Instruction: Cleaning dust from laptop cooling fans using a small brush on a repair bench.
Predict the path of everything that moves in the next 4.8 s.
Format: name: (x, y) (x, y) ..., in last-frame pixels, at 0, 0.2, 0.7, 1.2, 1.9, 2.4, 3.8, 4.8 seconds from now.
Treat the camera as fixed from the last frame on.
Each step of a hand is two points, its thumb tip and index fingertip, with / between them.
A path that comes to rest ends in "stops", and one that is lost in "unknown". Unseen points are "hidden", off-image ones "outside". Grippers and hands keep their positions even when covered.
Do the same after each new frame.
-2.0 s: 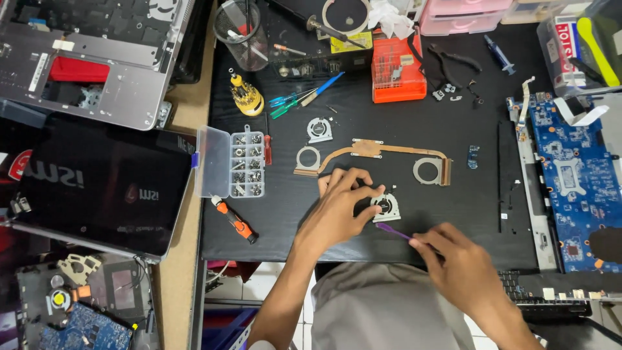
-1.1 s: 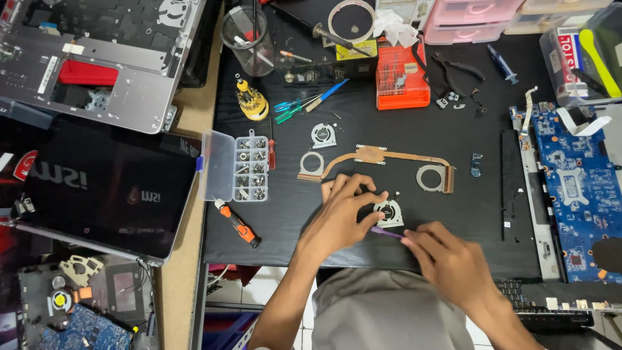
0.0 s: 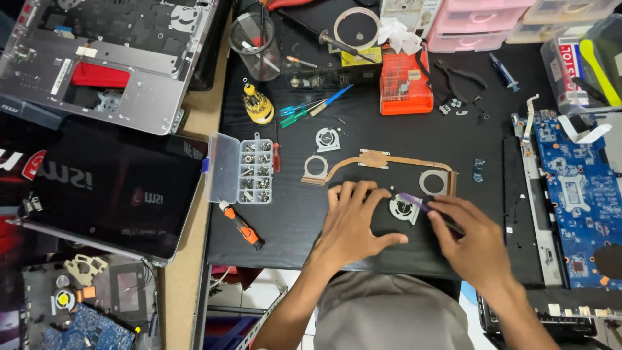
purple toothbrush: (430, 210) (419, 224) (401, 226) (402, 224) (427, 207) (426, 217) (409, 215) (424, 225)
small silver and black laptop cooling fan: (403, 207) (395, 216) (387, 216) stops
right hand: (433, 217)/(431, 204) (423, 228)/(416, 216) (411, 227)/(410, 233) (416, 226)/(405, 225) (451, 214)/(434, 213) (438, 229)/(430, 219) (418, 216)/(411, 222) (429, 229)/(417, 226)

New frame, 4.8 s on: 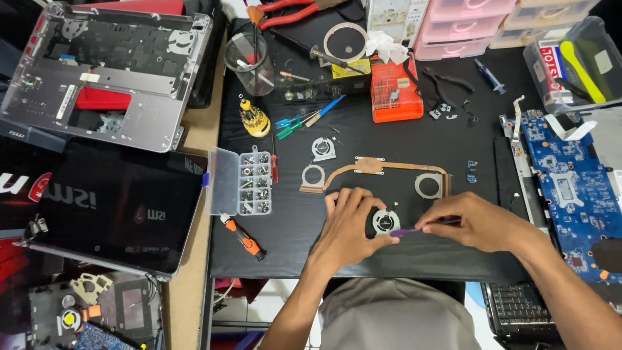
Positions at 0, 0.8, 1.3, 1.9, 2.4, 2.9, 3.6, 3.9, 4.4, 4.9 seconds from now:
purple toothbrush: (420, 228) (402, 211) (410, 230) (411, 211) (400, 229) (410, 218) (420, 214) (413, 231) (413, 230) (409, 225)
right hand: (425, 233)/(413, 230) (407, 214)/(396, 211) (416, 233)/(410, 236) (416, 214)/(411, 217) (410, 230)/(410, 240) (418, 219)/(417, 222) (429, 217)/(423, 214) (421, 232)/(414, 230) (420, 229)/(414, 231) (417, 227)/(412, 224)

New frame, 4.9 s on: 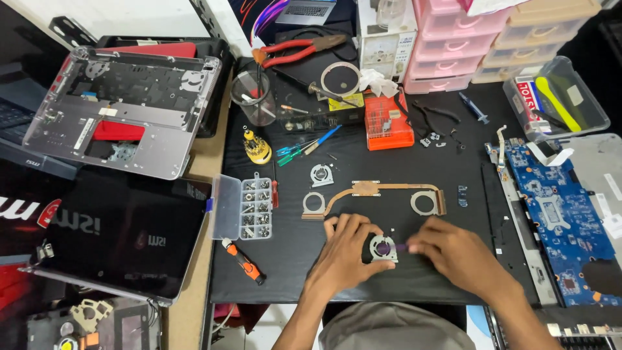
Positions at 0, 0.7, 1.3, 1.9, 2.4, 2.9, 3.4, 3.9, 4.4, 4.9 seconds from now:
purple toothbrush: (405, 247) (415, 241) (413, 221) (406, 235) (401, 237) (401, 247) (411, 229) (420, 244) (422, 248) (413, 247)
left hand: (395, 266)/(379, 234) (401, 277)/(384, 235) (392, 256)/(386, 228) (389, 254)/(382, 225) (390, 255)/(382, 226) (384, 256)/(380, 231) (382, 252)/(380, 231) (383, 251)/(380, 230) (383, 251)/(381, 231) (385, 256)/(380, 232)
right hand: (413, 248)/(408, 246) (394, 249)/(382, 244) (413, 232)/(408, 217) (408, 234)/(409, 241) (403, 237)/(411, 244) (413, 250)/(395, 244) (424, 234)/(413, 224) (429, 251)/(419, 242) (439, 245)/(423, 244) (440, 245)/(412, 243)

